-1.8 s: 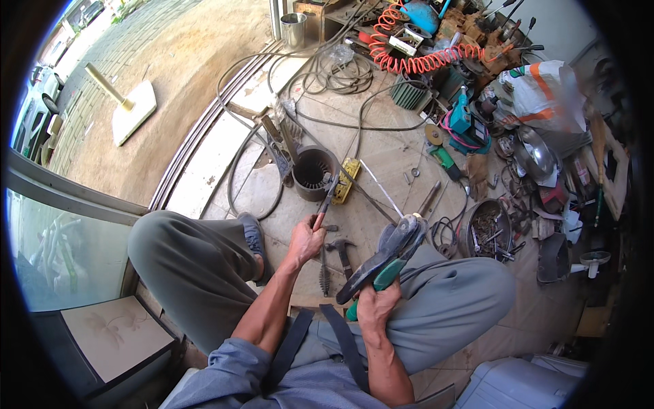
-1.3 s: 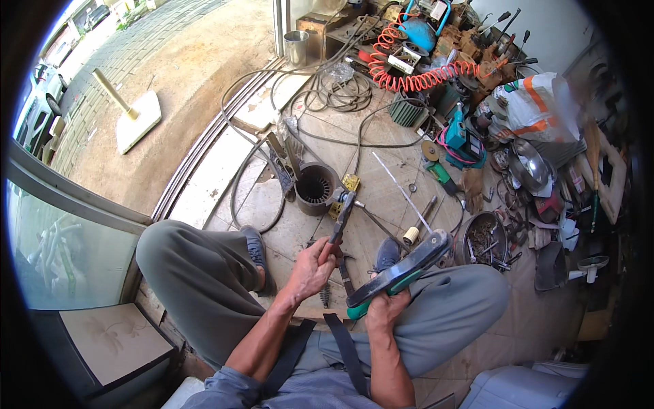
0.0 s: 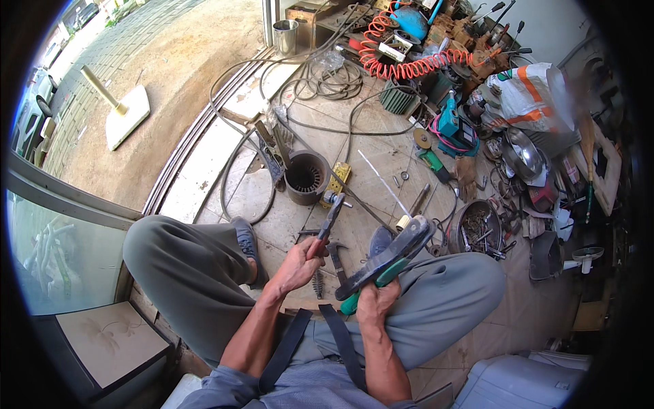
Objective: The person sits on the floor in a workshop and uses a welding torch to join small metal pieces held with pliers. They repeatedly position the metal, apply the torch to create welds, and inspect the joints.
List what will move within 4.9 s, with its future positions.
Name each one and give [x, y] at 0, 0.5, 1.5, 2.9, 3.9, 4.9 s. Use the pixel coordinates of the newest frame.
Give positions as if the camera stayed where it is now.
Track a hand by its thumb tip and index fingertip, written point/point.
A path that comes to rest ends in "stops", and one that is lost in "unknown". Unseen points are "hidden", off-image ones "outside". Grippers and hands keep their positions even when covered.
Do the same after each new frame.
red-handled pliers: [328, 224] [337, 238] [327, 224] [326, 209] stops
green-handled welding electrode holder: [388, 266] [404, 265] [407, 271] [375, 276] [362, 286] [360, 279]
small metal bolt piece: [334, 198] [353, 212] [331, 197] [324, 189] stops
left hand: [319, 259]/[325, 249] [314, 264]/[323, 243] [320, 253]/[322, 244] [327, 231]/[325, 232] stops
right hand: [367, 270]/[374, 264] [374, 264]/[380, 261] [382, 265]/[388, 266] [357, 288]/[364, 279] [352, 301]/[355, 295] [352, 292]/[353, 286]

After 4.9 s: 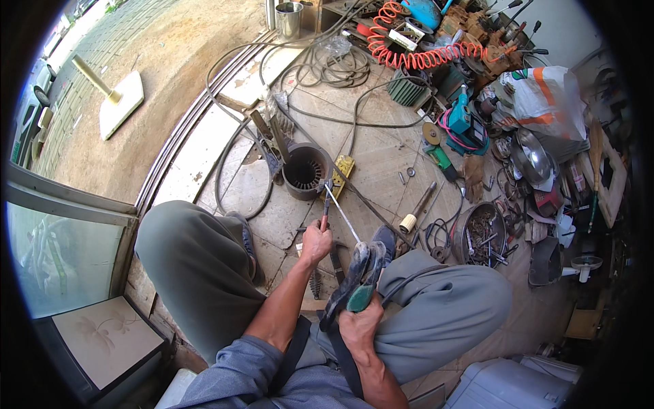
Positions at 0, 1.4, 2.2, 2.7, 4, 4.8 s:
red-handled pliers: [326, 208] [326, 209] [325, 208] [325, 209] [318, 198] [311, 194]
green-handled welding electrode holder: [361, 288] [362, 289] [359, 288] [360, 287] [387, 299] [382, 302]
small metal bolt piece: [325, 184] [325, 183] [324, 184] [324, 184] [317, 170] [308, 169]
left hand: [326, 229]/[325, 229] [325, 229]/[324, 229] [325, 230]/[325, 229] [325, 229]/[324, 228] [319, 223]/[320, 216] [314, 220]/[316, 214]
right hand: [351, 302]/[353, 295] [349, 301]/[354, 294] [350, 303]/[355, 295] [350, 302]/[355, 293] [366, 300]/[372, 293] [368, 299]/[380, 292]

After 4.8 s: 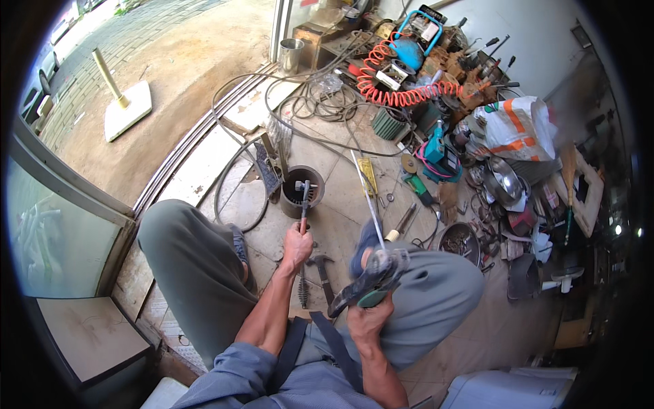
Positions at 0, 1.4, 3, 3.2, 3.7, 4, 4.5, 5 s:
red-handled pliers: [305, 209] [313, 224] [289, 227] [292, 230] [311, 240] [319, 255] [312, 241] [314, 240]
green-handled welding electrode holder: [372, 286] [357, 276] [343, 242] [342, 240] [343, 223] stops
small metal bolt piece: [302, 186] [315, 204] [295, 195] [295, 201] [323, 210] [335, 225] [325, 209] [326, 209]
left hand: [307, 231]/[308, 227] [311, 245]/[311, 243] [280, 267]/[289, 254] [281, 268]/[290, 256] [293, 276]/[308, 264] [298, 284]/[309, 274] [297, 274]/[309, 261] [299, 270]/[310, 256]
right hand: [359, 288]/[369, 282] [343, 296]/[348, 293] [348, 257]/[351, 249] [346, 253]/[347, 247] [357, 192]/[353, 192] [365, 204]/[361, 208] [358, 219]/[358, 230] [350, 218]/[350, 229]

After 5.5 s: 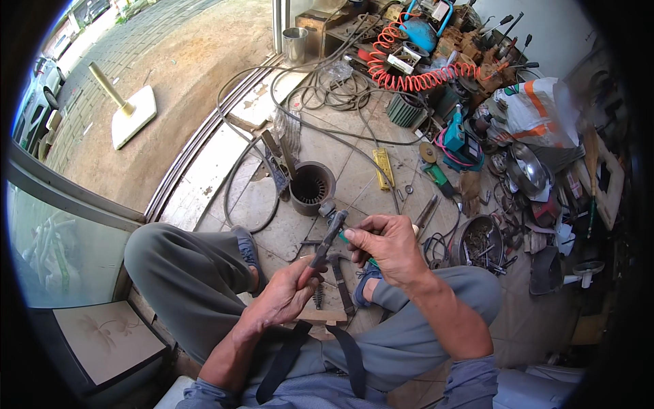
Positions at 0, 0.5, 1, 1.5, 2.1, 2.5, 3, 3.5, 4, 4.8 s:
red-handled pliers: [323, 248] [326, 250] [322, 249] [321, 247] [306, 245] [283, 250] [292, 247] [299, 243] [312, 233] [312, 233]
small metal bolt piece: [330, 211] [329, 208] [328, 210] [326, 209] [312, 216] [287, 237] [296, 225] [311, 206] [327, 205] [324, 209]
left hand: [315, 281]/[324, 266] [320, 282]/[326, 272] [313, 277]/[318, 258] [311, 277]/[315, 256] [297, 264]/[291, 257] [281, 264]/[278, 268] [298, 255]/[301, 256] [290, 277]/[303, 276] [315, 274]/[315, 271] [320, 271]/[320, 270]
right hand: [348, 231]/[347, 236] [346, 231]/[350, 229] [355, 225]/[351, 228] [367, 213]/[355, 228] [351, 251]/[356, 249] [389, 220]/[395, 214] [382, 222]/[392, 215] [301, 257]/[295, 250] [302, 255]/[296, 252] [303, 253]/[301, 259]

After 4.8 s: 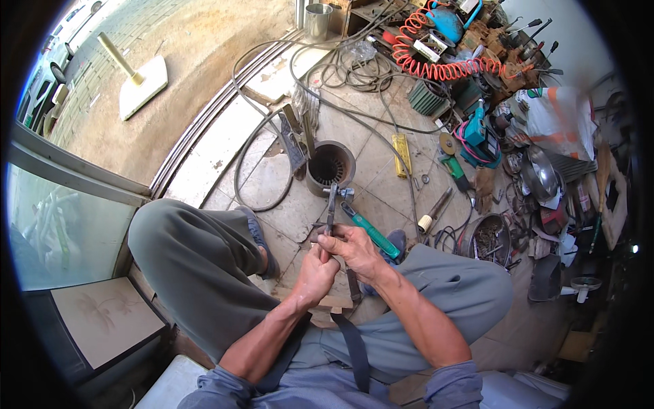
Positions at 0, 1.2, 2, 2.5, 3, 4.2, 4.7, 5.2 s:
green-handled welding electrode holder: [373, 232] [363, 230] [445, 162] [505, 223] [385, 307] [393, 266] stops
small metal bolt piece: [344, 192] [339, 190] [339, 189] [339, 189] [341, 185] [327, 198] [331, 192] [332, 192]
left hand: [335, 257]/[335, 256] [335, 239]/[334, 236] [336, 237]/[333, 234] [335, 236]/[331, 232] [338, 231]/[333, 230] [329, 244]/[325, 245] [336, 232]/[329, 236] [339, 231]/[335, 235]
right hand: [320, 239]/[317, 244] [371, 247]/[379, 240] [444, 182]/[456, 176] [494, 216]/[487, 219] [369, 304]/[377, 297] [377, 274]/[382, 267] [377, 270]/[385, 262] [373, 270]/[385, 261]

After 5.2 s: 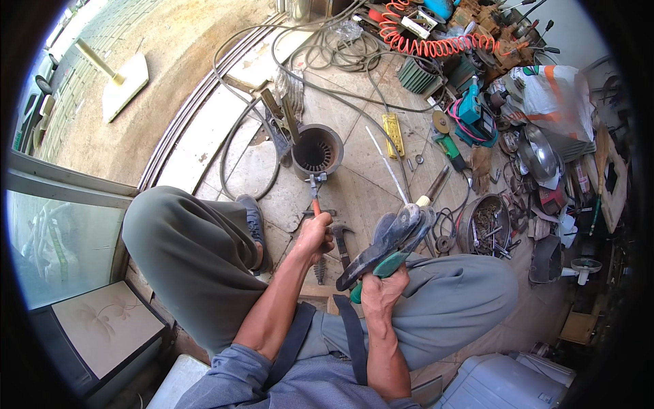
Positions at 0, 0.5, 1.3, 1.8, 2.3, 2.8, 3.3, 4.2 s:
green-handled welding electrode holder: [388, 255] [385, 255] [355, 288] [355, 283] [350, 280] [347, 279] stops
left hand: [330, 219]/[325, 223] [332, 216]/[327, 222] [336, 213]/[334, 220] [342, 216]/[340, 223] stops
right hand: [366, 261]/[378, 250] [363, 263]/[374, 254] [350, 296]/[363, 288] [349, 293]/[362, 285] [347, 292]/[360, 282] stops

